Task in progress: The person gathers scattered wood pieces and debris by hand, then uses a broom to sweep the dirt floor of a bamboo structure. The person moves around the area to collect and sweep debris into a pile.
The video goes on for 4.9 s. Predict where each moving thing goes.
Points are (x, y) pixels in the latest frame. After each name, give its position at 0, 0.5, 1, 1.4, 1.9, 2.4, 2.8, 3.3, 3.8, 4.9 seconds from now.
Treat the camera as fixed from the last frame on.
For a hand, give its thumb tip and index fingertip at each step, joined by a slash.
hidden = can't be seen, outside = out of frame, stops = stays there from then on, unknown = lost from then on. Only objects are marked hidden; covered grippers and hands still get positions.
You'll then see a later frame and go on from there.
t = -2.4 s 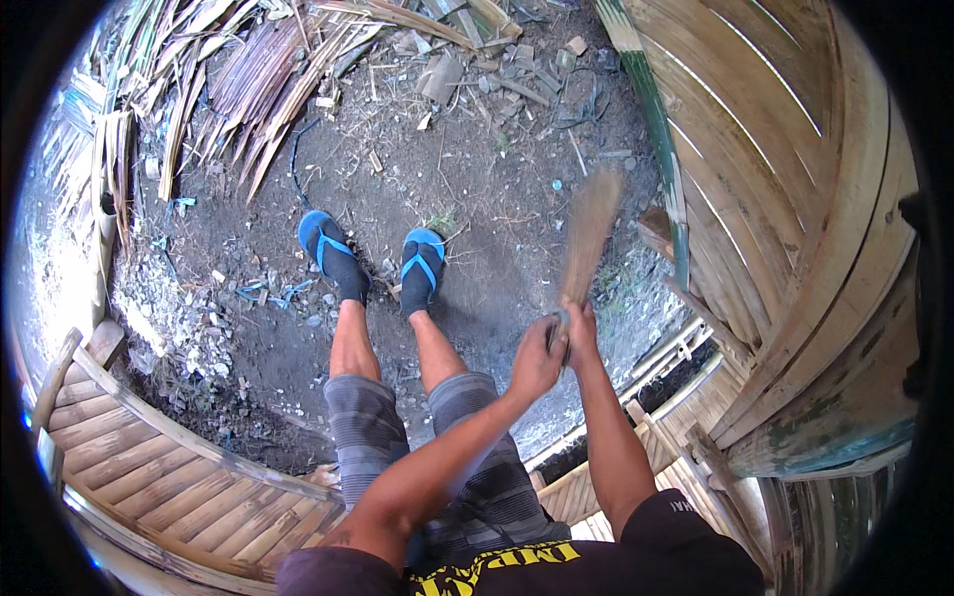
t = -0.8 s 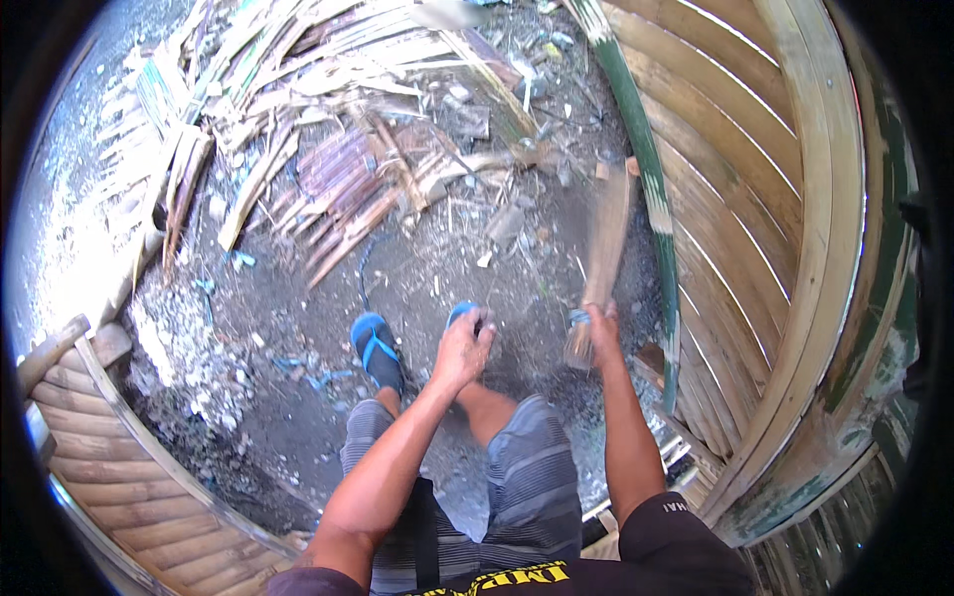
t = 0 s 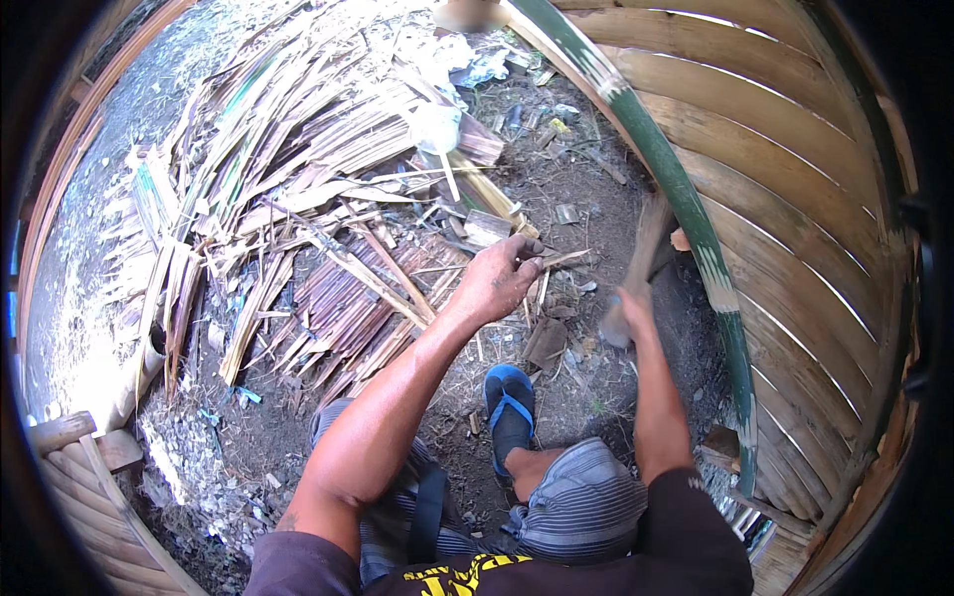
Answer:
stick broom with blue tie: (638, 268) (584, 192) (553, 149) (375, 127) (508, 203) (211, 54) hidden (157, 6) outside outside
clear plastic cup: (435, 128) (316, 185) (250, 226) (250, 226) (250, 226) (250, 226) hidden hidden hidden hidden
left hand: (535, 264)/(531, 250) (452, 261)/(451, 242) (429, 244)/(429, 234) (416, 250)/(416, 243) (235, 520)/(243, 502) (59, 275)/(75, 271) unknown
right hand: (611, 283)/(630, 276) (547, 226)/(562, 219) (537, 178)/(558, 172) (410, 168)/(415, 142) (518, 299)/(540, 257) (166, 105)/(222, 102) unknown

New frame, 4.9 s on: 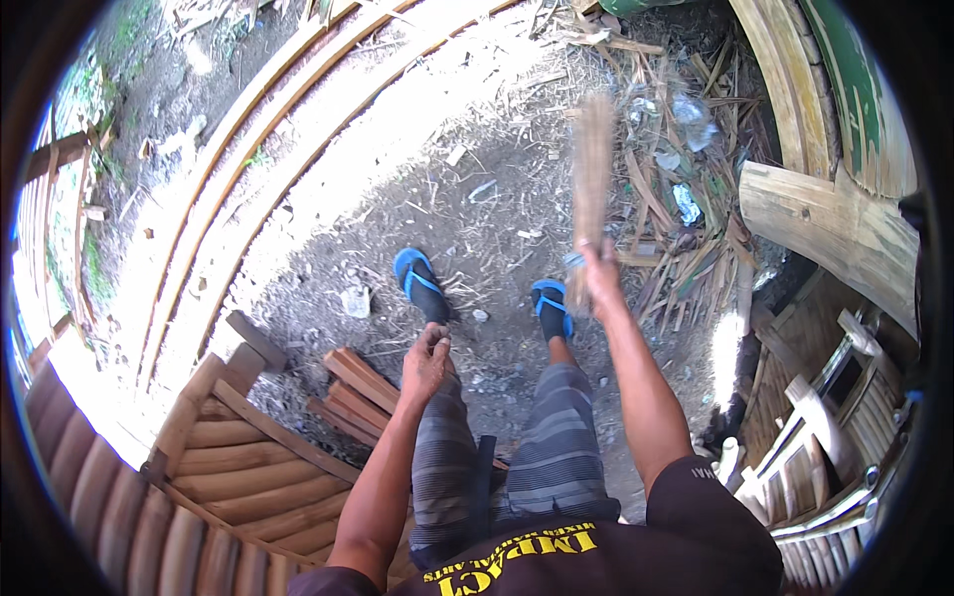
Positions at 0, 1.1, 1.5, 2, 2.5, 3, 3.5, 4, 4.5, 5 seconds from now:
stick broom with blue tie: (590, 201) (544, 116) (511, 183) (296, 230) (438, 89) (563, 81) (569, 69) (547, 56) (568, 93) (614, 160)
left hand: (445, 341)/(443, 332) (384, 235)/(386, 233) (389, 203)/(390, 201) (258, 254)/(260, 256) (302, 248)/(307, 248) (323, 211)/(328, 209) (341, 216)/(343, 215) (322, 202)/(328, 199) (328, 207)/(334, 205) (362, 216)/(364, 207)
right hand: (578, 245)/(589, 236) (537, 146)/(551, 148) (508, 220)/(522, 227) (312, 249)/(331, 240) (468, 120)/(485, 125) (545, 101)/(553, 112) (559, 77)/(569, 83) (554, 84)/(552, 91) (563, 117)/(559, 125) (627, 192)/(628, 204)

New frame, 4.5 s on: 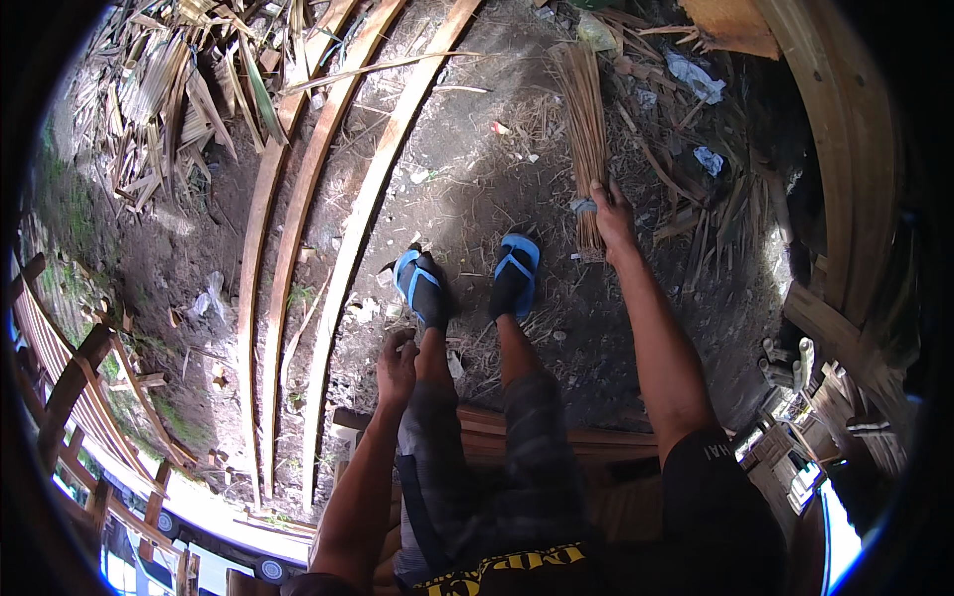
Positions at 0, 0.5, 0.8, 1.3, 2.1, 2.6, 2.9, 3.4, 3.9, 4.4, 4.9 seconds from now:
stick broom with blue tie: (587, 146) (646, 185) (631, 242) (718, 240) (760, 314) (852, 302) (871, 292) (849, 336) (876, 247) (882, 198) (881, 117)
left hand: (411, 346)/(412, 336) (446, 343)/(441, 330) (518, 351)/(518, 341) (602, 351)/(599, 339) (694, 380)/(688, 366) (863, 236)/(840, 230) (898, 149)/(888, 134) (873, 244)/(852, 221) (830, 98)/(825, 75) unknown
right hand: (594, 183)/(589, 182) (669, 220)/(669, 220) (658, 295)/(660, 278) (733, 279)/(733, 266) (753, 336)/(734, 330) (827, 355)/(815, 351) (841, 371)/(832, 353) (831, 403)/(821, 386) (871, 293)/(860, 285) (879, 199)/(879, 205) (880, 113)/(879, 116)

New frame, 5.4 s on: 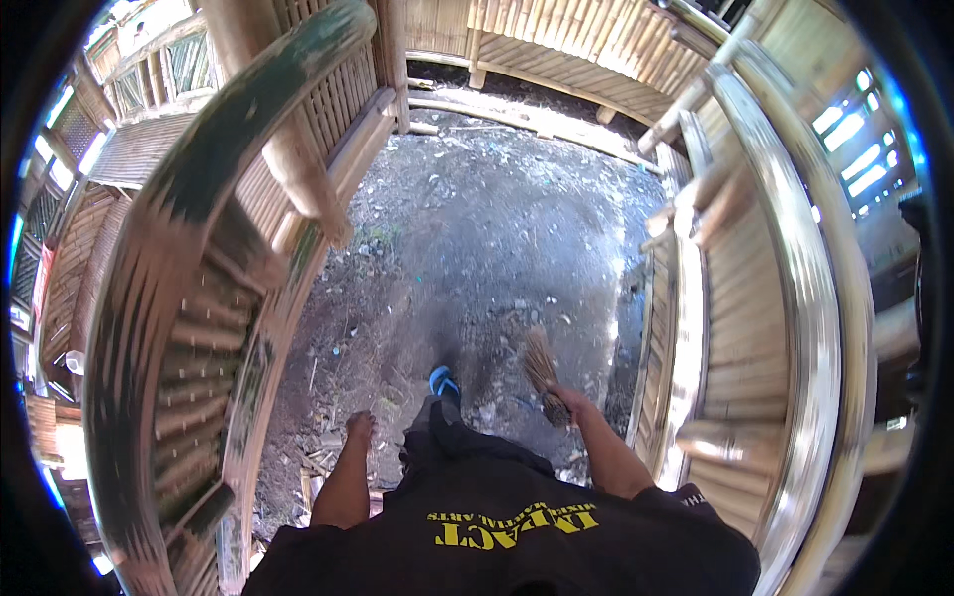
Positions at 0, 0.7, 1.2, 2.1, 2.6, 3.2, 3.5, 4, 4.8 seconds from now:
stick broom with blue tie: (544, 372) (545, 171) (486, 90) (425, 116) (348, 123) (344, 118) (329, 119) (324, 143) (302, 174)
left hand: (368, 412)/(370, 413) (421, 190)/(421, 196) (432, 128)/(432, 136) (397, 118)/(396, 122) (388, 122)/(386, 128) (382, 121)/(380, 127) (367, 122)/(368, 127) (366, 126)/(370, 129) (358, 135)/(362, 139)
right hand: (549, 381)/(543, 398) (554, 182)/(556, 194) (496, 97)/(498, 107) (421, 112)/(417, 117) (350, 120)/(352, 126) (336, 123)/(340, 127) (336, 117)/(336, 122) (333, 128)/(335, 138) (317, 164)/(317, 171)

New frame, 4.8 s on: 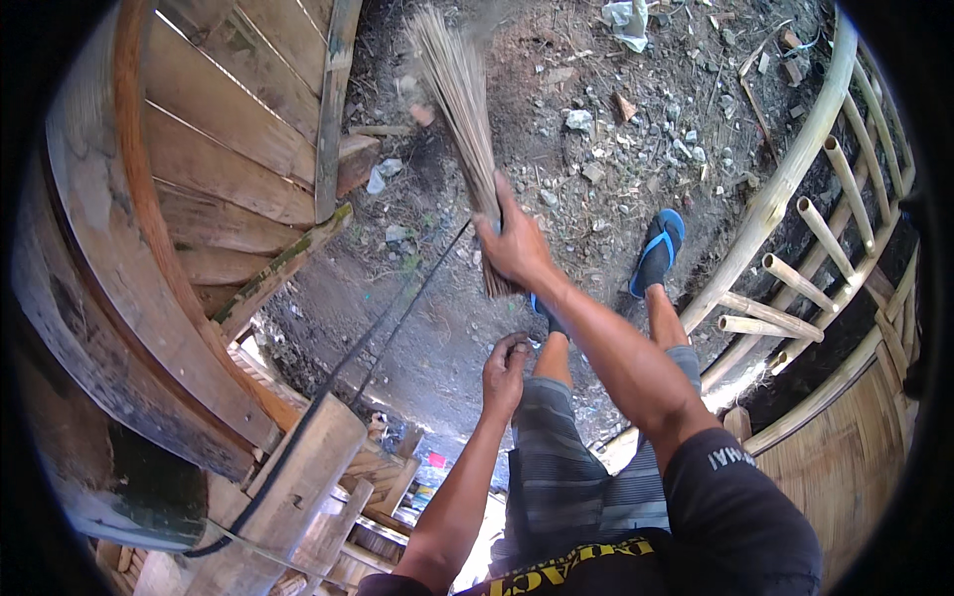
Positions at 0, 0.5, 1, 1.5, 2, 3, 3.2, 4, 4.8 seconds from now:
stick broom with blue tie: (470, 142) (418, 150) (569, 36) (784, 11) (761, 35) (779, 79) (757, 2) (808, 37) hidden
left hand: (522, 347)/(523, 338) (521, 380)/(522, 373) (543, 369)/(544, 360) (613, 325)/(613, 313) (634, 336)/(631, 325) (608, 108)/(608, 112) (600, 103)/(598, 110) (614, 23)/(613, 32) unknown
right hand: (468, 210)/(486, 183) (433, 155)/(441, 147) (579, 71)/(582, 60) (786, 30)/(780, 26) (769, 102)/(764, 95) (754, 52)/(744, 63) (748, 24)/(749, 35) (789, 11)/(785, 25) unknown

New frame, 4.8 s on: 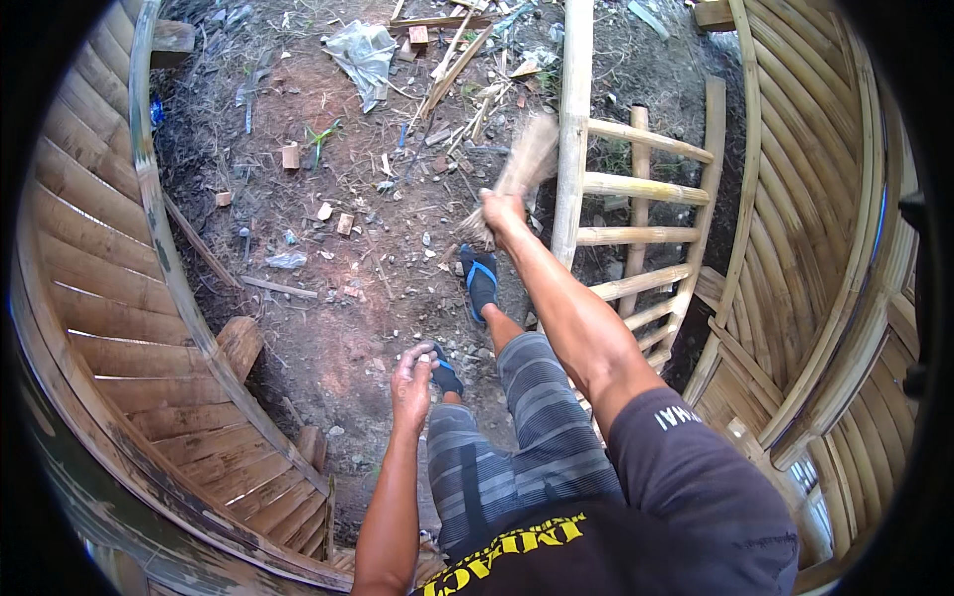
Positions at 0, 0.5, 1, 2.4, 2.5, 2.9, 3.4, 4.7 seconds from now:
stick broom with blue tie: (514, 176) (465, 62) (439, 140) (432, 358) (439, 345) (404, 319) (357, 293) (288, 347)
left hand: (424, 357)/(428, 348) (421, 372)/(425, 361) (431, 349)/(434, 338) (434, 358)/(456, 355) (444, 331)/(452, 327) (438, 350)/(427, 340) (408, 351)/(377, 336) (302, 340)/(294, 340)
right hand: (482, 193)/(502, 185) (444, 80)/(456, 83) (439, 150)/(426, 164) (439, 354)/(435, 366) (449, 325)/(438, 337) (433, 333)/(425, 348) (396, 321)/(389, 337) (283, 338)/(296, 344)

